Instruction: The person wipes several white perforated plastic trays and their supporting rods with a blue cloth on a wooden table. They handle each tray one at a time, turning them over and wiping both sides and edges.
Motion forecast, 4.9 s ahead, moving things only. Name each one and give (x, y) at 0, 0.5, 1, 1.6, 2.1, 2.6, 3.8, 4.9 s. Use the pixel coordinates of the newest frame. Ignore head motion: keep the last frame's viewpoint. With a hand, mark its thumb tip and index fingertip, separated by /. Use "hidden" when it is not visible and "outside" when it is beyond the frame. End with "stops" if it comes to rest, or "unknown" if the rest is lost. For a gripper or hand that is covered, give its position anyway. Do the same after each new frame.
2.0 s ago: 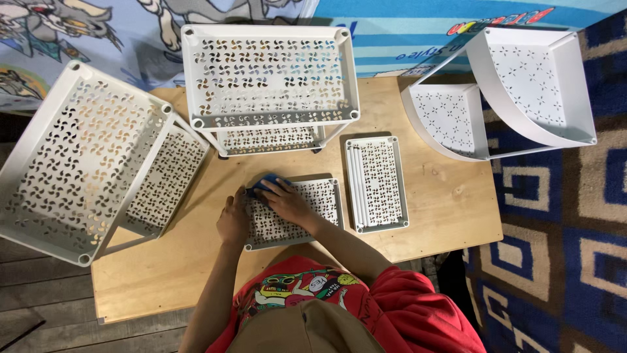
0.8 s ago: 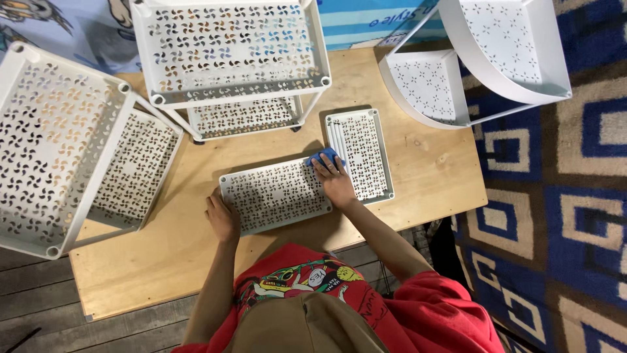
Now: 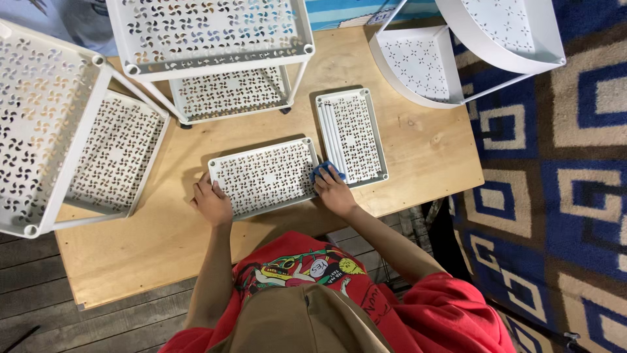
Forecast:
blue cloth: (326, 174) (311, 190) (299, 202) (243, 217) (237, 168) (218, 161) (301, 188) (247, 185)
left hand: (215, 184)/(210, 174) (224, 191)/(208, 182) (221, 199)/(216, 191) (219, 197)/(215, 188) (223, 201)/(212, 185) (221, 203)/(210, 182) (228, 211)/(231, 207) (220, 180)/(222, 180)
right hand: (320, 190)/(317, 184) (318, 195)/(309, 183) (303, 212)/(294, 198) (250, 220)/(236, 213) (250, 174)/(234, 159) (225, 165)/(215, 148) (310, 193)/(299, 177) (250, 197)/(228, 177)

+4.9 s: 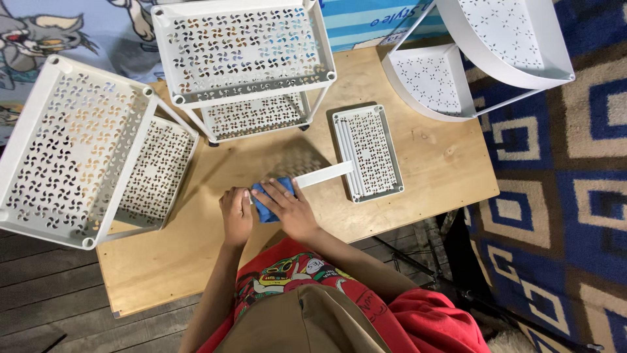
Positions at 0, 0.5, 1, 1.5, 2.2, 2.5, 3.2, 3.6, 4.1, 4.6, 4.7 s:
white perforated rectangular tray: (297, 183) (298, 182) (302, 181) (298, 178) (321, 176) (335, 169) (317, 171) (314, 174) (300, 176) (311, 178) (306, 180)
blue cloth: (272, 197) (314, 184) (347, 174) (356, 161) (365, 160) (323, 171) (315, 178) (360, 162) (350, 165) (302, 174) (296, 175)
left hand: (246, 192)/(249, 191) (247, 190)/(250, 190) (247, 190)/(249, 190) (239, 186)/(244, 187) (268, 189)/(271, 186) (305, 196)/(296, 171) (282, 190)/(280, 172) (283, 192)/(278, 176) (261, 189)/(255, 174) (259, 185)/(252, 176) (253, 189)/(247, 181)
right hand: (274, 208)/(255, 189) (313, 199)/(299, 174) (344, 187)/(336, 162) (348, 172)/(349, 152) (364, 172)/(352, 142) (342, 184)/(312, 152) (319, 199)/(298, 171) (356, 176)/(355, 149) (331, 175)/(333, 152) (297, 187)/(287, 166) (292, 188)/(281, 168)

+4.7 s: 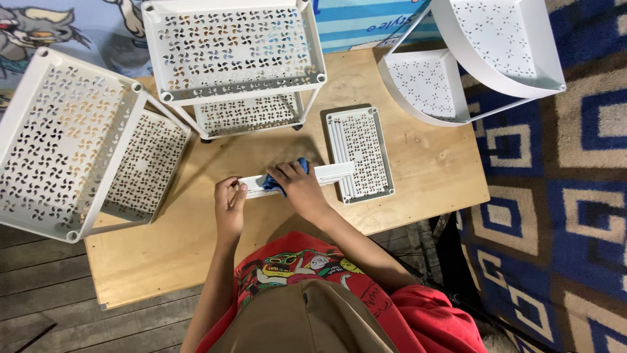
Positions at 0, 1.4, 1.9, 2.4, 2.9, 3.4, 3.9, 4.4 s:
white perforated rectangular tray: (296, 180) (292, 190) (292, 190) (291, 183) (293, 190) (311, 185) (290, 181) (295, 177)
blue cloth: (286, 176) (315, 192) (345, 183) (348, 172) (325, 180) (300, 184) (310, 170) (277, 190)
left hand: (243, 188)/(237, 180) (236, 199)/(235, 194) (236, 198)/(235, 194) (235, 198)/(235, 194) (249, 197)/(247, 182) (276, 180)/(273, 165) (262, 192)/(254, 177) (261, 196)/(255, 182)
right hand: (282, 189)/(270, 168) (316, 207)/(299, 182) (349, 189)/(348, 166) (340, 184)/(346, 167) (329, 187)/(324, 160) (304, 193)/(292, 161) (314, 185)/(308, 149) (282, 206)/(260, 183)

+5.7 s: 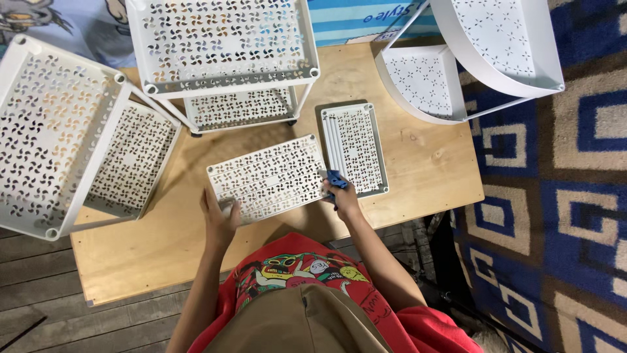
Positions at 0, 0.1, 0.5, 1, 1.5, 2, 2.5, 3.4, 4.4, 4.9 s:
blue cloth: (335, 182) (333, 185) (328, 184) (336, 177) (258, 169) (238, 187) (244, 178) (263, 175) (282, 165) (286, 202)
left hand: (237, 202)/(207, 183) (238, 208)/(220, 190) (236, 207)/(223, 186) (235, 207)/(221, 189) (239, 221)/(218, 195) (235, 220)/(222, 196) (244, 221)/(218, 190) (260, 221)/(236, 184) (257, 217)/(249, 184) (257, 217)/(248, 184)
right hand: (325, 182)/(325, 178) (324, 183)/(324, 180) (321, 188)/(328, 177) (333, 181)/(337, 167) (271, 172)/(250, 156) (245, 195)/(228, 181) (252, 190)/(238, 169) (279, 185)/(258, 164) (291, 177)/(275, 155) (299, 212)/(281, 194)

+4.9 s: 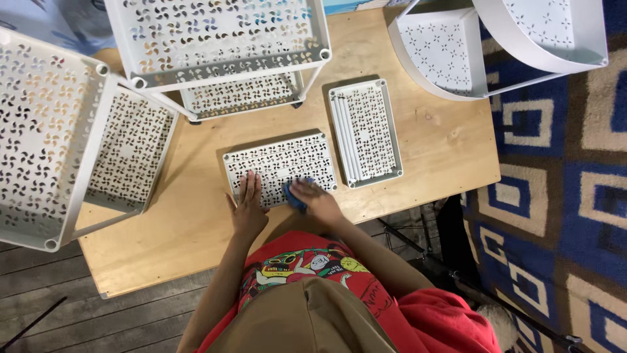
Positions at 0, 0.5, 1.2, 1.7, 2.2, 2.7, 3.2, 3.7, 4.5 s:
blue cloth: (297, 194) (306, 175) (317, 154) (327, 193) (327, 166) (347, 169) (341, 182) (335, 194) (394, 156)
left hand: (267, 210)/(258, 176) (268, 210)/(260, 178) (267, 210)/(259, 177) (268, 211)/(259, 178) (241, 188)/(228, 174) (205, 170)/(218, 174) (227, 197)/(222, 182) (232, 200)/(231, 190) (332, 176)/(334, 163)
right hand: (311, 204)/(292, 186) (314, 184)/(298, 166) (325, 165)/(313, 142) (338, 204)/(327, 187) (330, 159)/(328, 161) (356, 161)/(352, 152) (345, 179)/(339, 166) (335, 187)/(333, 174) (396, 166)/(391, 150)

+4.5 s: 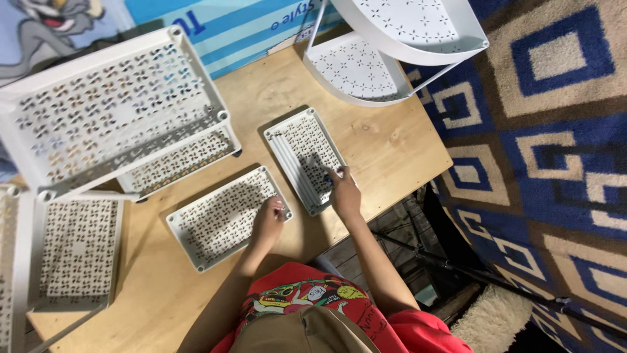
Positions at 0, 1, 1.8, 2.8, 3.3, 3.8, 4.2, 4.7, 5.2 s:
blue cloth: (332, 177) (317, 179) (301, 207) (208, 254) (211, 244) (202, 226) (204, 191) (215, 228) (210, 250)
white support rod: hidden (298, 164) (282, 179) (197, 217) (203, 216) (196, 218) (206, 230) (201, 218) (204, 212)
left hand: (281, 212)/(280, 199) (305, 190)/(301, 171) (296, 227)/(290, 219) (225, 255)/(226, 253) (225, 256)/(222, 255) (216, 258)/(216, 262) (219, 271)/(226, 276) (216, 259)/(223, 254) (221, 254)/(222, 252)
right hand: (337, 186)/(328, 172) (308, 187)/(312, 181) (287, 207)/(294, 197) (221, 240)/(215, 249) (210, 243)/(211, 245) (202, 224)/(204, 227) (201, 185)/(200, 188) (209, 219)/(209, 218) (202, 248)/(204, 245)

